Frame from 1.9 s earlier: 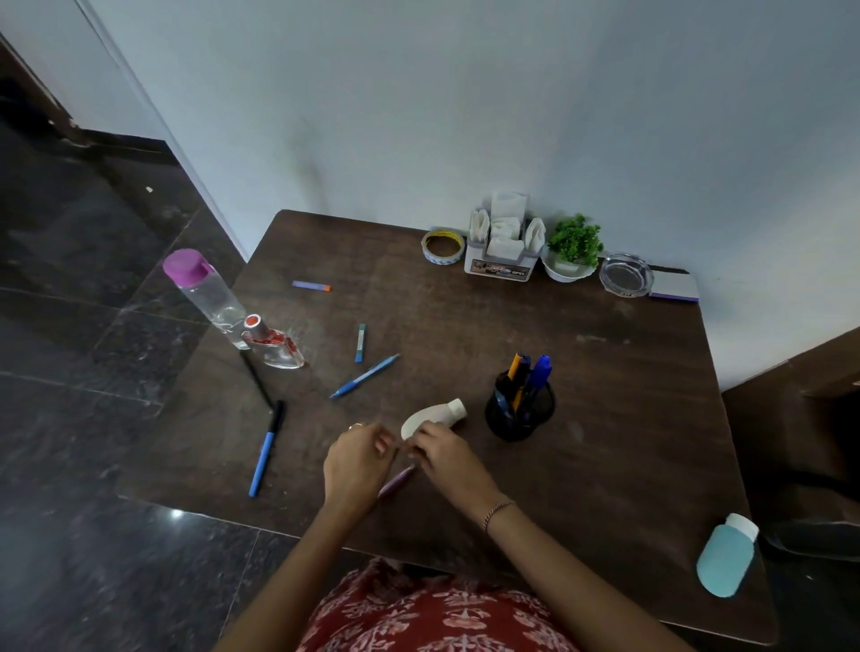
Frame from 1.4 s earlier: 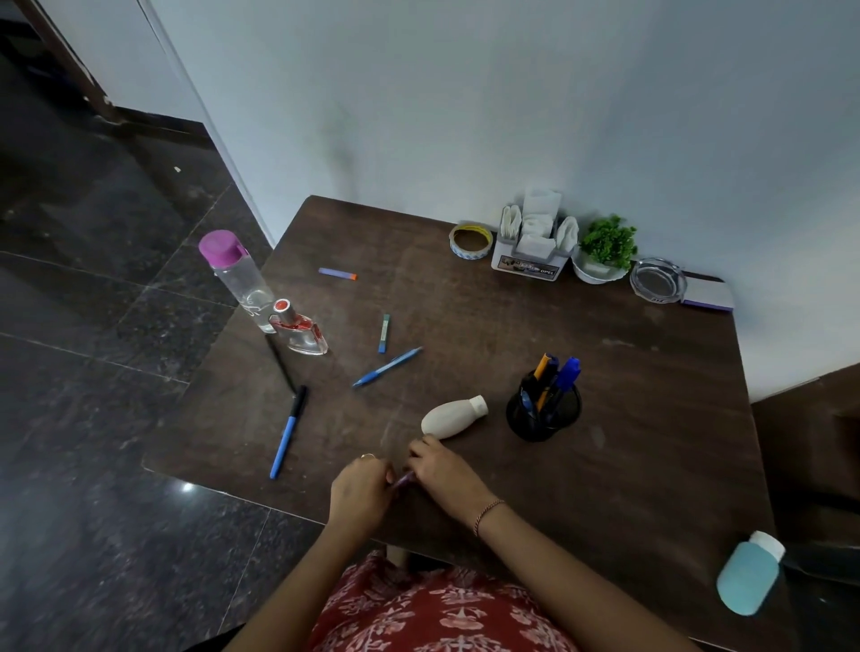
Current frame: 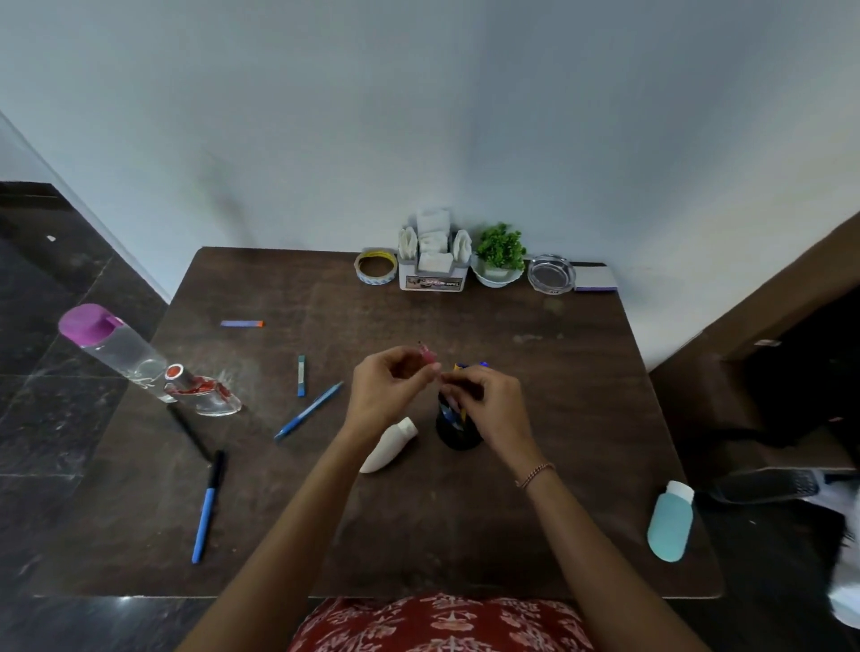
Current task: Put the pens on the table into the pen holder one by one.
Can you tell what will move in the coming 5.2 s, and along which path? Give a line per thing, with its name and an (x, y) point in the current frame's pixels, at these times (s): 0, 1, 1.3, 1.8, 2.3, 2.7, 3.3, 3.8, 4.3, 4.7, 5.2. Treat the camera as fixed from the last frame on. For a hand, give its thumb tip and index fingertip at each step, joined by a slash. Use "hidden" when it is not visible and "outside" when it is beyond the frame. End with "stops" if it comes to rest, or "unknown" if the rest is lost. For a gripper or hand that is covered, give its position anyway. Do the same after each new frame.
pink pen: (435, 367) (473, 401) (474, 405) (471, 401) (471, 401) (471, 401) (471, 401) (471, 401) (471, 401) hidden hidden
light blue pen: (309, 410) (309, 410) (309, 410) (309, 410) (309, 410) (306, 411) (306, 416) (313, 409) (339, 380) (398, 368) (463, 385)
left hand: (438, 368)/(434, 361) (477, 384)/(472, 375) (479, 387)/(472, 376) (453, 382)/(433, 370) (350, 394)/(333, 387) (291, 419)/(289, 411) (277, 424)/(283, 422) (281, 410)/(288, 405) (319, 356)/(313, 353) (395, 335)/(389, 327) (469, 355)/(465, 344)
right hand: (448, 386)/(445, 375) (472, 402)/(476, 389) (475, 401)/(480, 388) (484, 393)/(488, 382) (385, 356)/(381, 352) (325, 402)/(318, 394) (324, 401)/(316, 394) (331, 398)/(328, 399) (345, 393)/(345, 383) (395, 371)/(398, 357) (459, 376)/(467, 368)

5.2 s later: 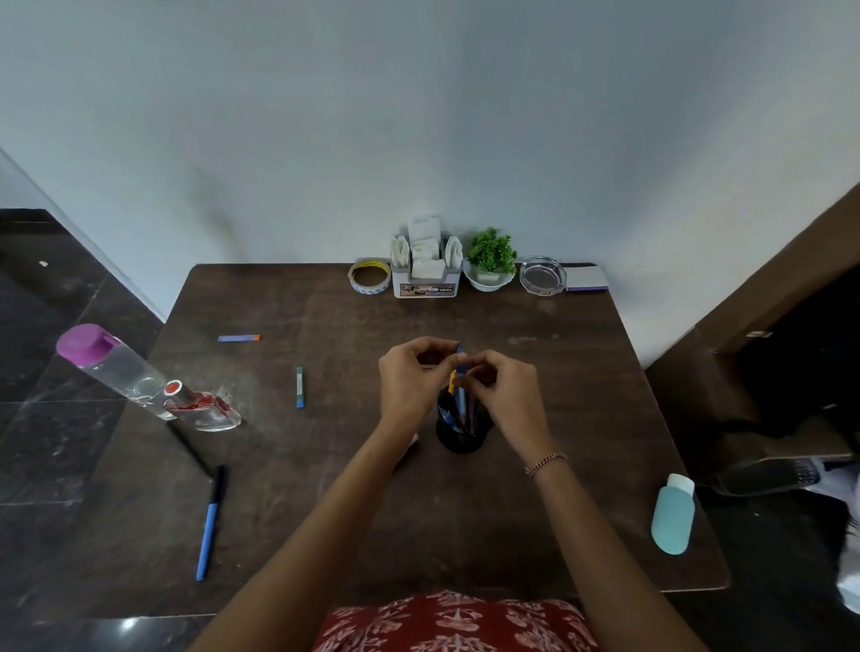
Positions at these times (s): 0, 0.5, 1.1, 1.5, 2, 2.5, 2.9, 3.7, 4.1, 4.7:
light blue pen: (461, 387) (470, 404) (471, 414) (471, 417) (469, 420) hidden hidden hidden hidden hidden
blue marker with black cap: (210, 523) (210, 523) (210, 523) (210, 523) (210, 523) (210, 523) (210, 523) (210, 523) (208, 515) (228, 513)
left hand: (464, 357)/(460, 346) (475, 389)/(473, 379) (469, 390)/(462, 381) (468, 399)/(463, 394) (459, 398)/(450, 387) (397, 385)/(377, 365) (304, 432)/(266, 404) (215, 514)/(175, 490) (204, 531)/(197, 523) (215, 521)/(214, 515)
right hand: (456, 378)/(464, 370) (471, 392)/(476, 384) (470, 404)/(473, 394) (469, 407)/(475, 396) (468, 407)/(477, 393) (412, 371)/(421, 338) (307, 423)/(307, 370) (215, 508)/(200, 474) (219, 492)/(202, 489) (243, 497)/(236, 490)

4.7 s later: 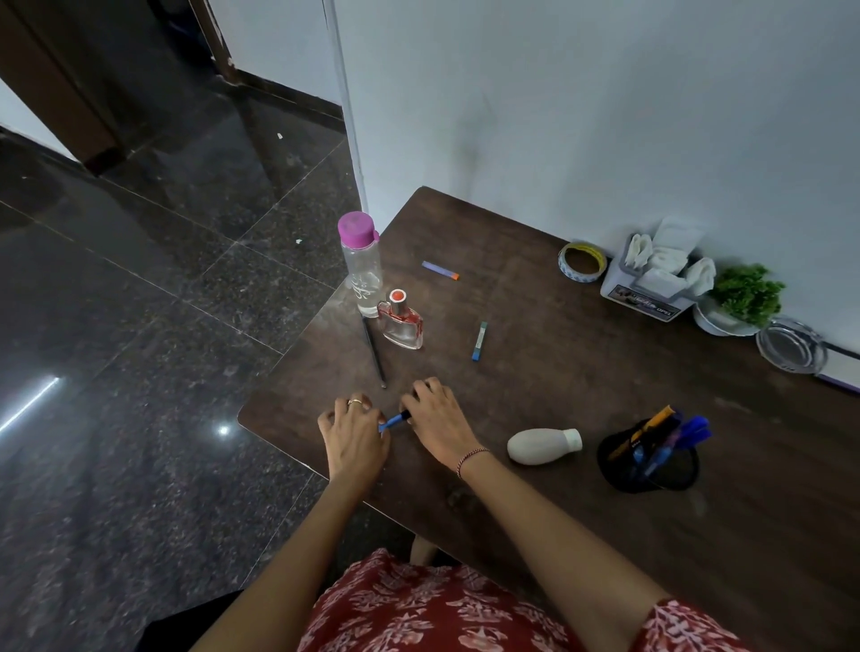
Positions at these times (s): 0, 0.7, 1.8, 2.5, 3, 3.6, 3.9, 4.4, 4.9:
blue marker with black cap: (391, 422) (502, 394) (712, 457) (702, 470) (699, 470) (684, 461) hidden hidden hidden
left hand: (384, 424)/(382, 418) (472, 405)/(476, 398) (704, 443)/(704, 427) (702, 457)/(700, 441) (696, 456)/(690, 440) (676, 423)/(662, 428) (625, 377)/(615, 387) (491, 342)/(492, 338) (465, 336)/(479, 343)
right hand: (409, 416)/(405, 407) (514, 384)/(526, 370) (746, 426)/(741, 403) (726, 462)/(721, 438) (714, 465)/(729, 454) (713, 444)/(731, 430) (667, 378)/(674, 366) (522, 352)/(518, 342) (491, 356)/(486, 351)

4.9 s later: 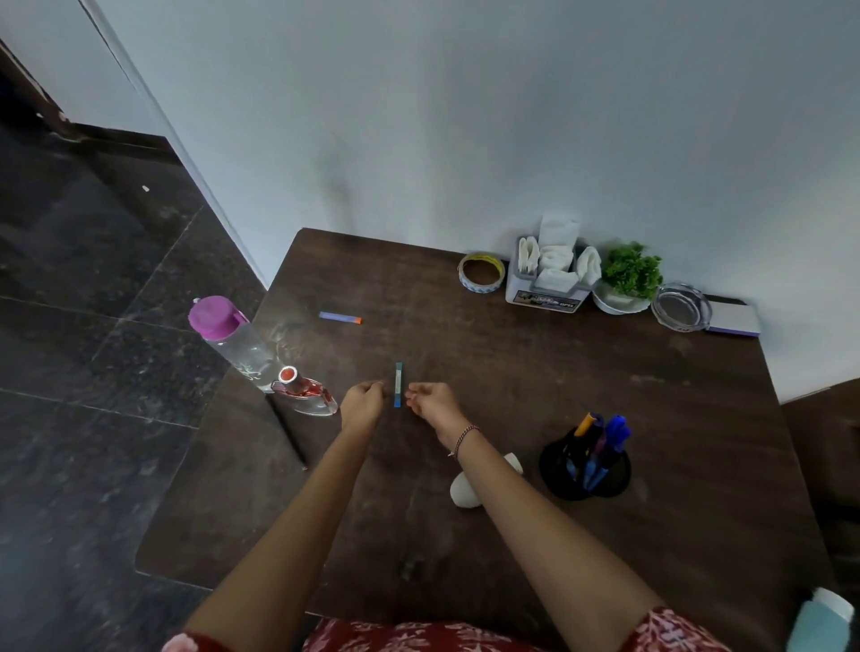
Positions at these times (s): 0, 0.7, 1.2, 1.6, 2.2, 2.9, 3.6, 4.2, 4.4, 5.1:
small lead case with blue cap: (398, 384) (409, 387) (445, 404) (507, 405) (595, 455) (604, 472) (597, 478) hidden hidden hidden
left hand: (380, 387)/(396, 390) (394, 401)/(398, 387) (440, 410)/(442, 396) (503, 413)/(505, 407) (590, 452)/(594, 446) (596, 467)/(592, 454) (590, 462)/(581, 460) (581, 437)/(571, 431) (533, 435)/(532, 431) (305, 450)/(306, 439)
right hand: (413, 399)/(408, 393) (427, 396)/(409, 385) (453, 415)/(443, 393) (516, 415)/(509, 398) (609, 449)/(601, 437) (615, 481)/(624, 464) (609, 474)/(608, 456) (607, 443)/(608, 441) (570, 432)/(563, 430) (348, 450)/(332, 443)

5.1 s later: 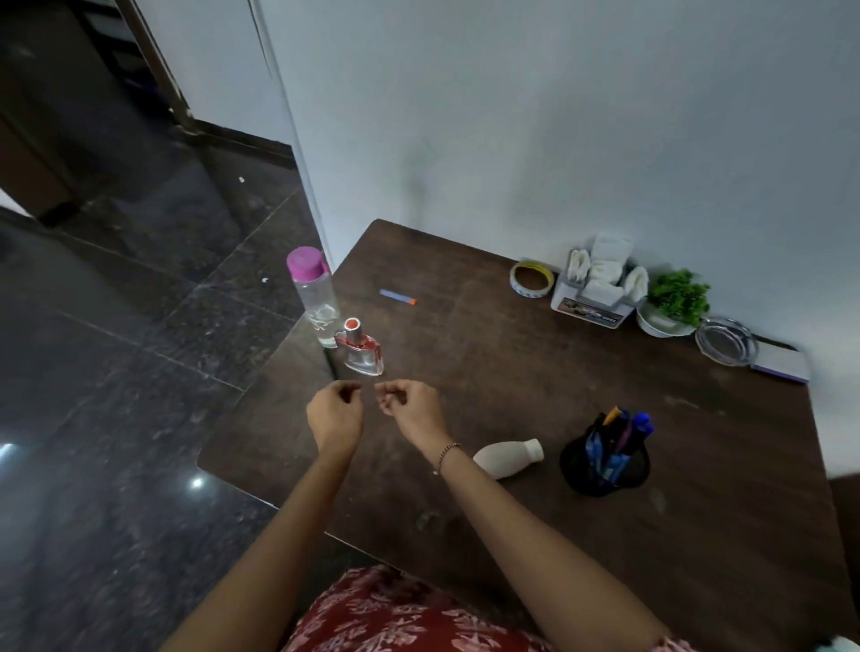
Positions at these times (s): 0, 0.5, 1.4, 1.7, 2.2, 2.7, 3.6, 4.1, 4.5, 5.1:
thin black pen: (332, 368) (332, 368) (360, 401) (394, 414) (487, 407) (587, 409) (639, 437) (637, 443) (639, 446) (635, 456)
left hand: (354, 391)/(356, 384) (337, 408)/(338, 404) (367, 408)/(368, 415) (387, 401)/(384, 408) (484, 384)/(478, 388) (596, 389)/(590, 386) (658, 416)/(655, 406) (653, 439)/(643, 428) (647, 441)/(642, 431) (642, 442)/(634, 432)
right hand: (391, 399)/(378, 392) (358, 412)/(352, 404) (386, 429)/(384, 414) (423, 448)/(419, 430) (494, 409)/(494, 401) (590, 416)/(591, 407) (665, 425)/(663, 410) (664, 438)/(652, 424) (656, 448)/(653, 429) (647, 454)/(652, 432)

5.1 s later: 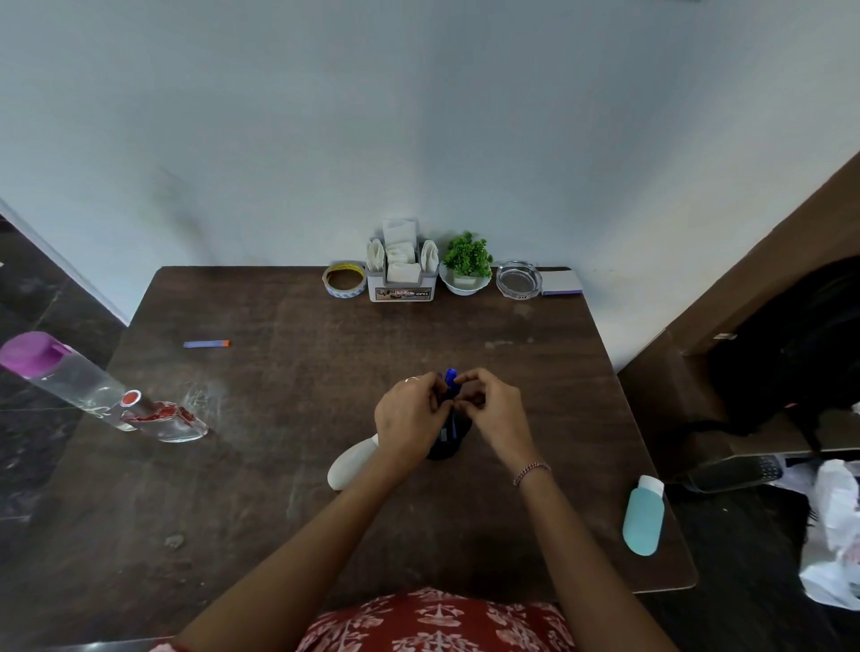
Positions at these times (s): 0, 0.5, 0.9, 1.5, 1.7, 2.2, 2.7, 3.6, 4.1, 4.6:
small purple lead case with orange cap: (207, 343) (207, 343) (207, 343) (207, 343) (207, 343) (207, 343) (209, 341) (249, 337) (302, 345) (373, 385)
left hand: (449, 396)/(442, 390) (449, 405)/(445, 392) (441, 402)/(434, 389) (278, 344)/(271, 340) (205, 320)/(214, 319) (173, 320)/(187, 318) (192, 344)/(199, 338) (235, 333)/(241, 332) (289, 351)/(292, 347) (375, 379)/(373, 379)
right hand: (459, 405)/(455, 384) (459, 411)/(461, 394) (457, 403)/(456, 390) (312, 347)/(304, 344) (263, 333)/(257, 329) (229, 329)/(228, 326) (218, 340)/(223, 333) (266, 336)/(266, 331) (317, 337)/(314, 327) (382, 365)/(384, 353)

